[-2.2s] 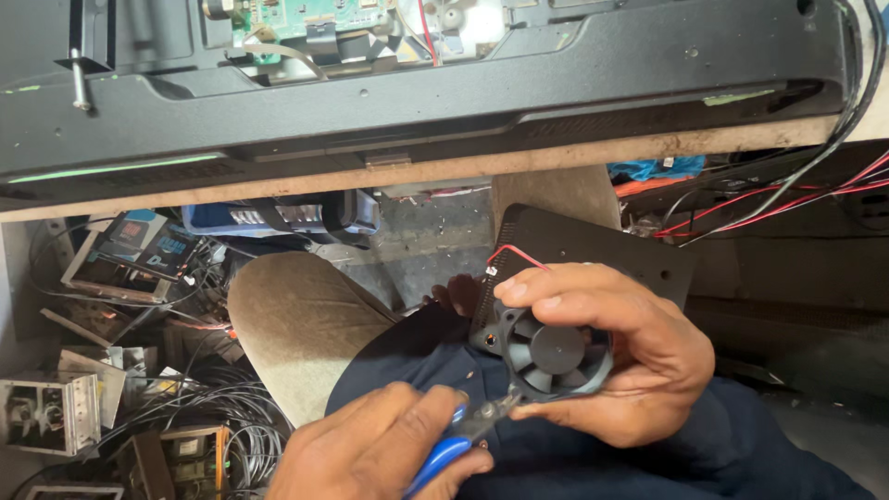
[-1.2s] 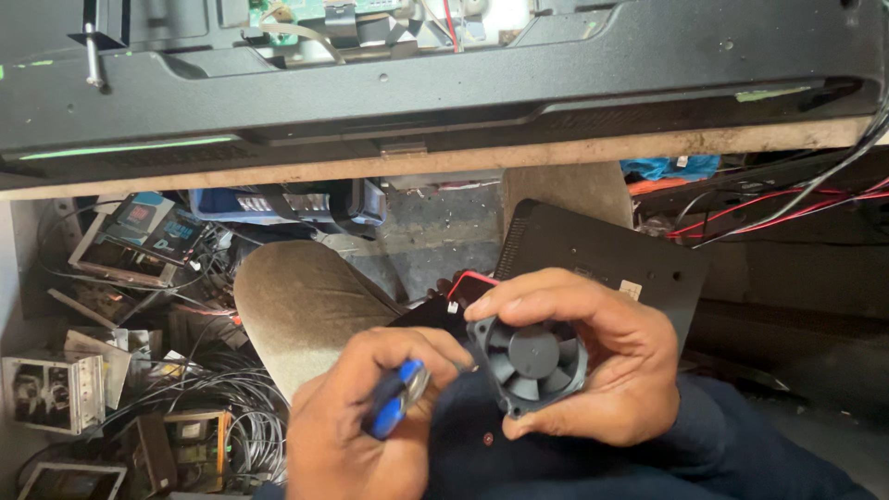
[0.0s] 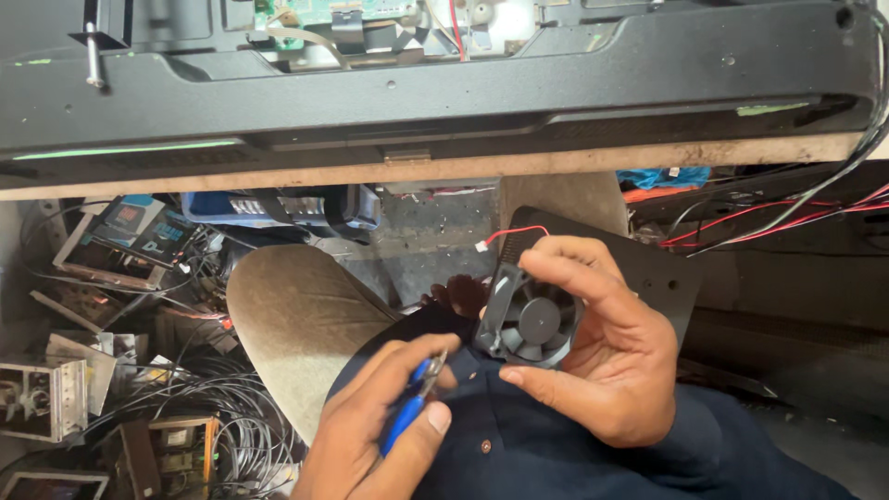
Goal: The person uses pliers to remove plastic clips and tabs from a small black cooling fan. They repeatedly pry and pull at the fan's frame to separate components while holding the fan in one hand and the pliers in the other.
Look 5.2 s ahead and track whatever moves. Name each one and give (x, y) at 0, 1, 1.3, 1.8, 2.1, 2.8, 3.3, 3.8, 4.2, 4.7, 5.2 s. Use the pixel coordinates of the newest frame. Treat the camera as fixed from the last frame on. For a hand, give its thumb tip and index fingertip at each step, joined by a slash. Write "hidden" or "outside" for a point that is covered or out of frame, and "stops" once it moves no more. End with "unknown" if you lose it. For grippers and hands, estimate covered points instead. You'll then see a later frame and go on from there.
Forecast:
small black cooling fan: (532, 319) (528, 360) (523, 370) (528, 369) (530, 368) (531, 371) (522, 375) (522, 374) (520, 370) (537, 322) (544, 348)
blue-handled cutting pliers: (414, 399) (436, 402) (443, 401) (446, 398) (444, 398) (443, 397) (445, 394) (446, 390) (446, 389) (437, 384) (447, 374)
left hand: (434, 414)/(446, 347) (441, 426)/(424, 340) (450, 425)/(428, 338) (455, 423)/(432, 340) (452, 420)/(429, 346) (467, 404)/(432, 349) (454, 414)/(427, 344) (447, 412)/(423, 350) (451, 421)/(426, 358) (459, 393)/(422, 330) (459, 403)/(419, 322)
right hand: (511, 371)/(534, 260) (493, 369)/(488, 297) (490, 373)/(491, 302) (498, 366)/(494, 300) (497, 367)/(496, 300) (495, 367)/(497, 303) (494, 374)/(488, 311) (497, 373)/(487, 310) (496, 369)/(487, 307) (516, 345)/(490, 284) (507, 361)/(500, 296)

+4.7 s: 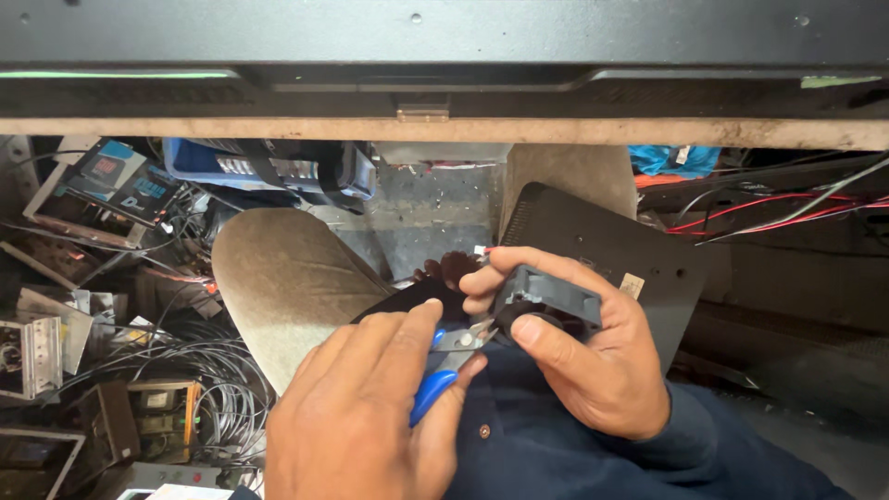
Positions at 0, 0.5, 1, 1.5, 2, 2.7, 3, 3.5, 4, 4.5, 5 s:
small black cooling fan: (550, 303) (555, 330) (562, 332) (557, 339) (555, 341) (553, 344) (552, 348) (552, 351) (561, 301) (541, 314) (553, 320)
blue-handled cutting pliers: (442, 362) (453, 353) (465, 353) (472, 345) (466, 347) (384, 335) (405, 327) (407, 322) (462, 361) (446, 357) (500, 426)
left hand: (464, 373)/(428, 305) (464, 383)/(425, 296) (474, 390)/(440, 301) (479, 384)/(446, 302) (475, 378)/(442, 316) (413, 342)/(428, 294) (440, 341)/(450, 296) (457, 344)/(454, 300) (487, 399)/(477, 288) (484, 346)/(459, 281) (539, 448)/(542, 389)
right hand: (527, 326)/(502, 260) (514, 342)/(511, 273) (518, 332)/(523, 267) (510, 332)/(529, 269) (513, 331)/(529, 271) (543, 340)/(521, 302) (540, 342)/(509, 319) (528, 348)/(498, 328) (652, 304)/(600, 186) (550, 359)/(525, 263) (553, 362)/(527, 266)

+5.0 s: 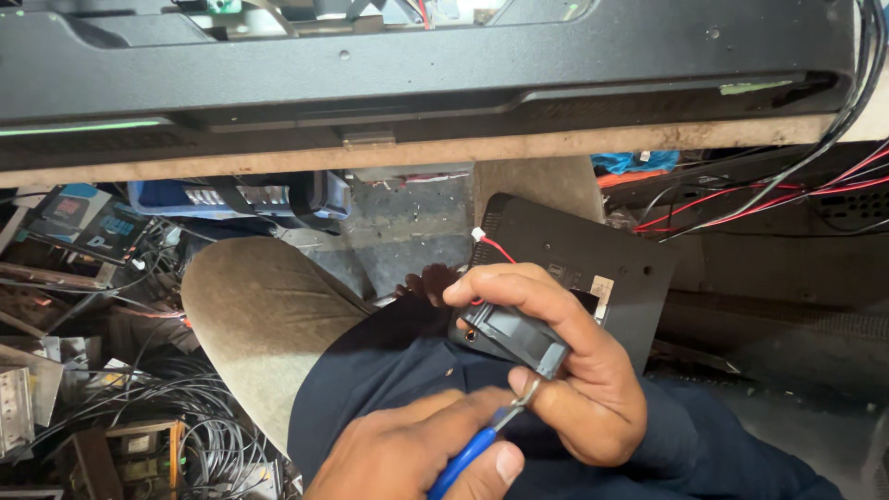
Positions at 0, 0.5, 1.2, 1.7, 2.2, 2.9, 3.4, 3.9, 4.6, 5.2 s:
small black cooling fan: (514, 335) (514, 319) (513, 314) (509, 316) (478, 314) (470, 325) (480, 329) (472, 330) (475, 326) (485, 322)
blue-handled cutting pliers: (475, 444) (416, 402) (444, 396) (465, 387) (413, 399) (401, 394) (424, 402) (404, 384) (420, 395) (427, 387)
left hand: (513, 463)/(516, 402) (447, 357)/(454, 325) (444, 356)/(460, 323) (446, 359)/(443, 301) (413, 425)/(416, 328) (427, 407)/(413, 328) (455, 388)/(413, 343) (440, 405)/(405, 329) (404, 383)/(405, 336) (471, 395)/(417, 331)
right hand: (519, 376)/(484, 284) (511, 374)/(488, 252) (493, 365)/(506, 252) (495, 368)/(496, 255) (491, 351)/(463, 266) (487, 377)/(456, 272) (492, 379)/(472, 278) (487, 378)/(457, 277) (482, 378)/(460, 275) (492, 374)/(483, 273)

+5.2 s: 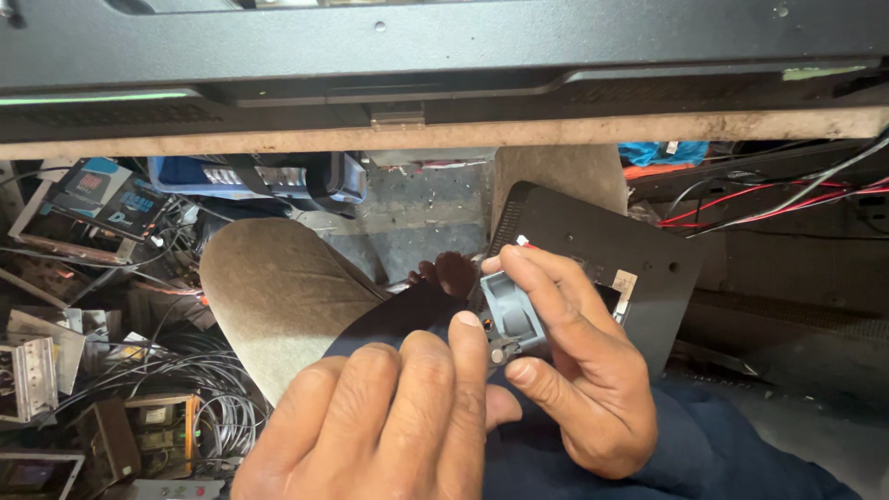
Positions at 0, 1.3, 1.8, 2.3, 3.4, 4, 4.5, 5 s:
small black cooling fan: (510, 314) (501, 312) (496, 320) (494, 313) (494, 357) (509, 360) (496, 355) (497, 356)
blue-handled cutting pliers: (451, 378) (444, 383) (446, 377) (440, 382) (427, 372) (411, 374) (436, 391) (432, 393)
left hand: (497, 388)/(443, 320) (463, 390)/(436, 324) (481, 399)/(437, 322) (480, 406)/(436, 344) (424, 395)/(420, 318) (437, 388)/(419, 309) (427, 421)/(418, 330) (441, 413)/(413, 338)
right hand: (515, 367)/(510, 263) (502, 382)/(495, 269) (498, 380)/(488, 274) (488, 370)/(490, 272) (500, 392)/(457, 318) (514, 379)/(449, 318) (507, 395)/(466, 309) (500, 401)/(466, 314)

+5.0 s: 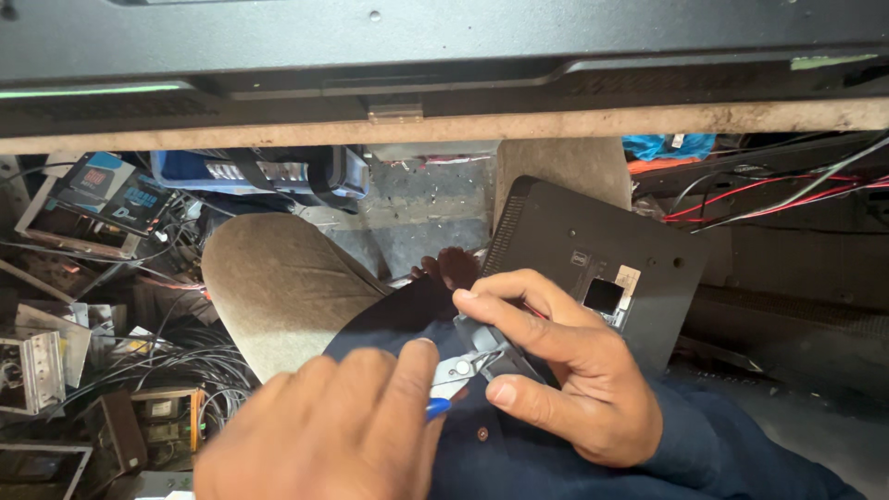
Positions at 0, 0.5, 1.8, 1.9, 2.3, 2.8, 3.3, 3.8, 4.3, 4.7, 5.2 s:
small black cooling fan: (496, 351) (510, 354) (505, 372) (507, 374) (498, 386) (537, 406) (547, 404) (546, 408) (548, 413) (538, 393) (545, 376)
blue-handled cutting pliers: (431, 389) (399, 368) (391, 356) (401, 363) (410, 368) (402, 372) (388, 397) (401, 409) (420, 425) (428, 409) (440, 386)
left hand: (439, 408)/(412, 333) (452, 390)/(438, 333) (423, 374)/(431, 328) (402, 394)/(414, 308) (393, 352)/(399, 278) (381, 365)/(391, 293) (422, 392)/(443, 344) (427, 376)/(445, 361) (428, 381)/(435, 370) (414, 454)/(423, 359) (443, 426)/(435, 334)
right hand: (499, 397)/(465, 309) (528, 361)/(460, 323) (534, 356)/(459, 337) (535, 352)/(459, 341) (526, 362)/(452, 358) (563, 340)/(485, 398) (600, 357)/(506, 421) (589, 353)/(518, 428) (582, 357)/(514, 433) (593, 406)/(490, 374) (576, 485)/(499, 323)

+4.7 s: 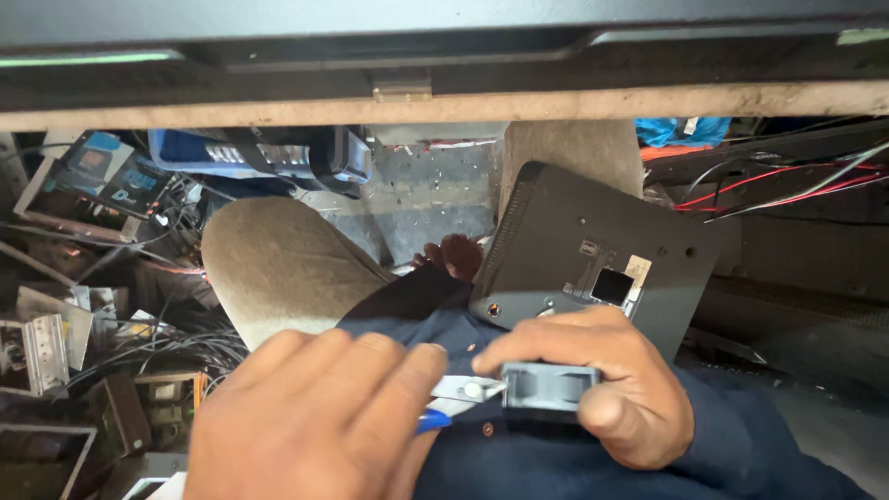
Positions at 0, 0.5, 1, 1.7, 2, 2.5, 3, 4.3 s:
small black cooling fan: (550, 389) (556, 371) (545, 371) (547, 368) (524, 355) (527, 355) (528, 348) (557, 415)
blue-handled cutting pliers: (433, 403) (446, 379) (459, 372) (402, 357) (434, 388) (471, 382) (478, 375) (397, 383)
left hand: (419, 448)/(428, 351) (449, 420)/(441, 325) (457, 414)/(450, 326) (409, 375)/(413, 300) (425, 413)/(424, 323) (456, 418)/(443, 325) (450, 396)/(437, 325) (429, 386)/(449, 343)
right hand: (613, 407)/(498, 367) (591, 487)/(508, 315) outside/(510, 311) (615, 458)/(483, 319) (554, 387)/(478, 309) (530, 396)/(493, 306) (526, 385)/(490, 303) (597, 288)/(495, 415)

